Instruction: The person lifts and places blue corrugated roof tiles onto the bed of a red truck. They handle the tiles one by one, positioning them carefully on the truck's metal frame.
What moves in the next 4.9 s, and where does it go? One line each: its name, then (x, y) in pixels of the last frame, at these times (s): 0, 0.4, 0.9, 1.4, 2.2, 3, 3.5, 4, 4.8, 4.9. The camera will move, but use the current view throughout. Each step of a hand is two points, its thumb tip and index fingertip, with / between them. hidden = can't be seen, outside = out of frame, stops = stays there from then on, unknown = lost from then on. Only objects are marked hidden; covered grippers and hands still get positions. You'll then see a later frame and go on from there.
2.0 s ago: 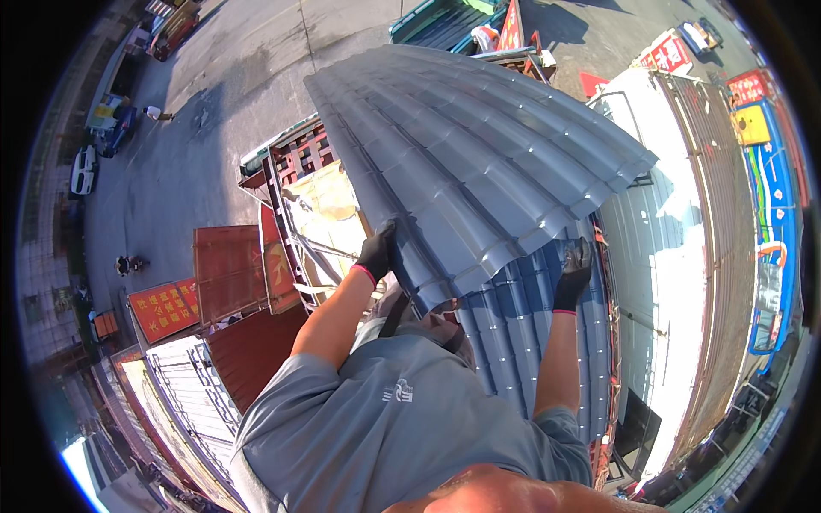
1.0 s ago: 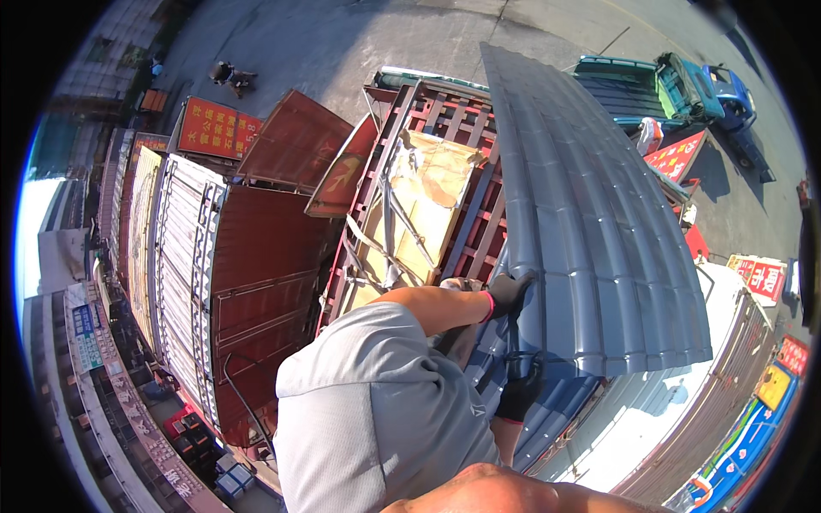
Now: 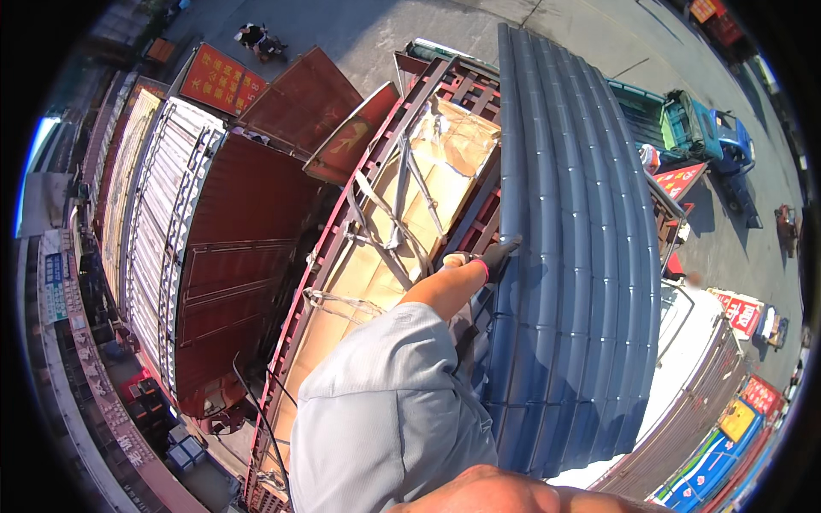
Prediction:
blue corrugated roof tile sheet: (575, 237) (567, 226) (577, 173) (569, 170) (572, 144) (571, 202) (565, 292) (551, 364) (538, 413) (537, 412)
left hand: (519, 238)/(515, 244) (506, 262)/(507, 251) (539, 322)/(528, 321) (513, 312)/(507, 314) (524, 109)/(523, 114) (522, 175)/(529, 172) (522, 251)/(522, 249) (521, 298)/(515, 293) (498, 329)/(496, 324) (500, 330)/(498, 326)
right hand: (508, 435)/(523, 432) (502, 443)/(516, 440) (535, 279)/(565, 264) (524, 305)/(538, 287) (535, 367)/(541, 342) (527, 413)/(538, 392) (468, 469)/(479, 454) (423, 473)/(434, 462) (412, 478)/(416, 473) (415, 479)/(419, 473)

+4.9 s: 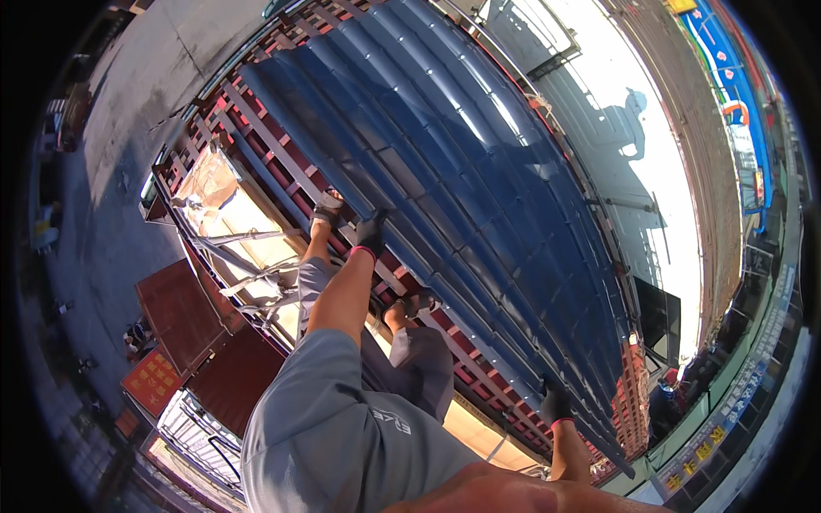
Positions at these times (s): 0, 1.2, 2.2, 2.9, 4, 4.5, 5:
blue corrugated roof tile sheet: (468, 205) (452, 169) (373, 104) stops
blue corrugated roof tile sheet: hidden hidden (183, 103) (183, 103) (183, 103) (183, 103) (202, 79)
left hand: (383, 208)/(384, 206) (429, 252)/(428, 254) (254, 202)/(258, 206) (234, 283)/(241, 285) (196, 210)/(203, 215) (165, 133)/(161, 134) (177, 123)/(172, 124)
right hand: (548, 387)/(544, 378) (481, 354)/(483, 332) (362, 222)/(356, 204) (273, 135)/(276, 131) (179, 61)/(185, 52) (201, 76)/(194, 68) (222, 56)/(224, 55)

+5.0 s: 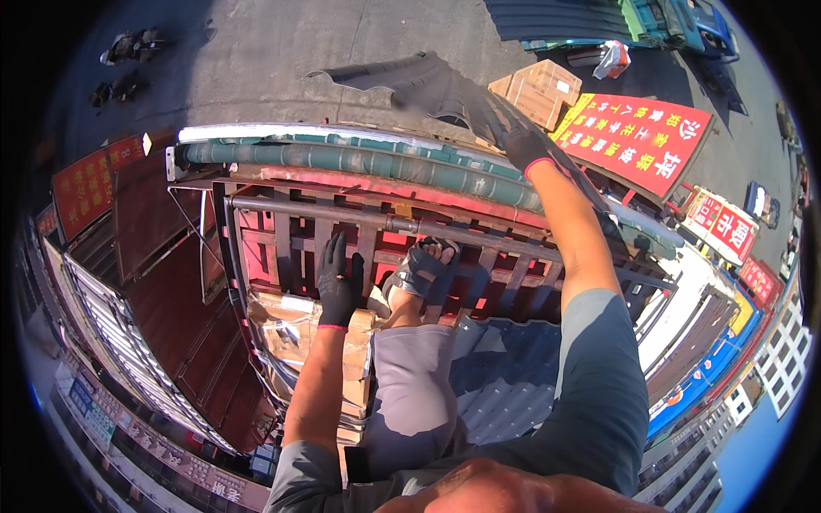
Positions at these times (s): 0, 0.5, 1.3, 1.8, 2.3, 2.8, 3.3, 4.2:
blue corrugated roof tile sheet: (443, 96) (466, 136) (481, 339) outside outside outside outside outside
left hand: (356, 257)/(343, 236) (333, 167)/(322, 132) (265, 378)/(243, 347) outside/(287, 511) outside outside outside outside
right hand: (511, 143)/(511, 136) (532, 216)/(532, 215) (582, 473)/(583, 470) outside outside outside outside outside

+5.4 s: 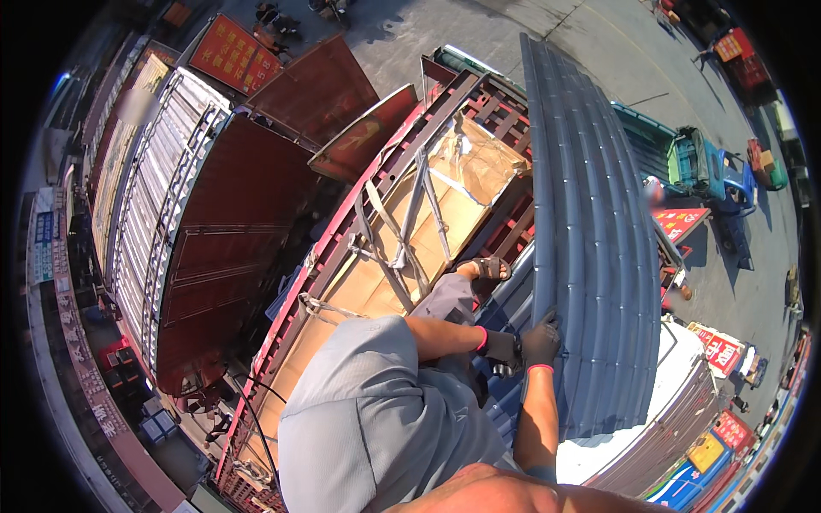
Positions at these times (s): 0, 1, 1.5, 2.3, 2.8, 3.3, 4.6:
blue corrugated roof tile sheet: (593, 244) (658, 262) (650, 299) (636, 345) (594, 412) (513, 462) (484, 448)
left hand: (520, 359)/(519, 360) (529, 205)/(524, 212) (536, 311)/(536, 299) (508, 118)/(501, 125) (522, 180)/(520, 184) (484, 301)/(482, 302) (482, 369)/(477, 369)
right hand: (533, 331)/(558, 310) (516, 444)/(544, 433) (545, 363)/(544, 346) (568, 384)/(567, 381) (520, 441)/(522, 433) (419, 473)/(422, 471) (412, 418)/(417, 413)

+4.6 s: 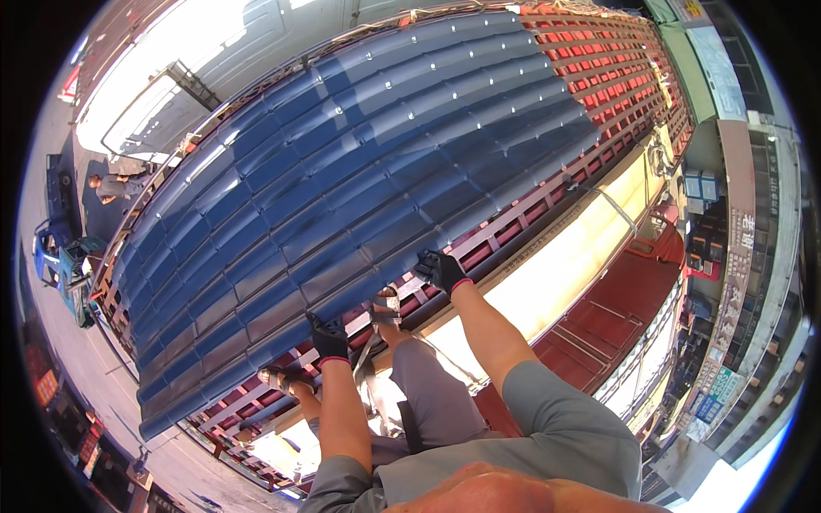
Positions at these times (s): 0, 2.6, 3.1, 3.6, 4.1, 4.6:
blue corrugated roof tile sheet: (321, 212) (310, 141) stops
left hand: (307, 315)/(314, 305) (253, 403)/(255, 399) (314, 470)/(317, 468) (296, 478)/(299, 476) (250, 489)/(251, 483) (268, 467)/(272, 459)
right hand: (433, 251)/(423, 250) (304, 399)/(299, 386) (244, 403)/(247, 395) (194, 378)/(197, 378) (182, 485)/(178, 482) (222, 467)/(221, 463)

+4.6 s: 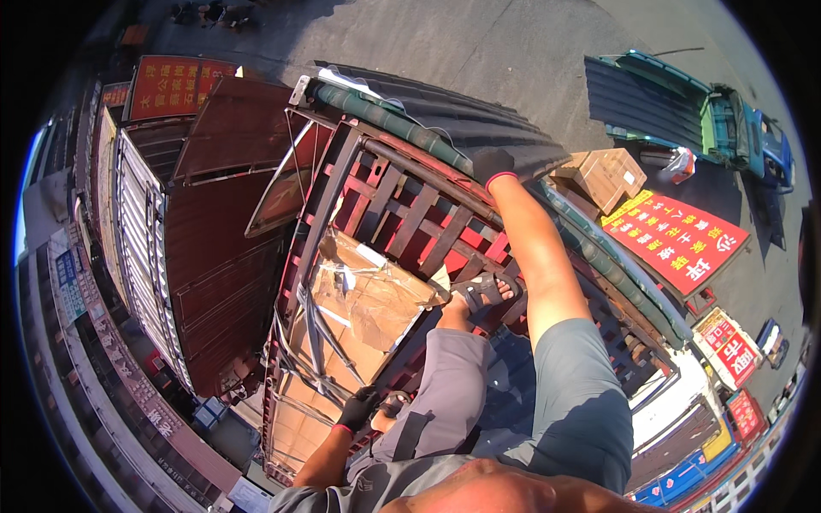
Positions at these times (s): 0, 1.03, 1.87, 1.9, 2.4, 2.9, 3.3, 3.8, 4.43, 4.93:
blue corrugated roof tile sheet: (455, 122) (596, 342) outside outside outside outside outside outside outside outside
left hand: (376, 393)/(377, 389) (349, 242)/(347, 239) outside outside outside outside outside outside (317, 503)/(315, 477) outside
right hand: (479, 163)/(484, 160) (621, 459)/(626, 450) outside outside outside outside outside outside outside outside

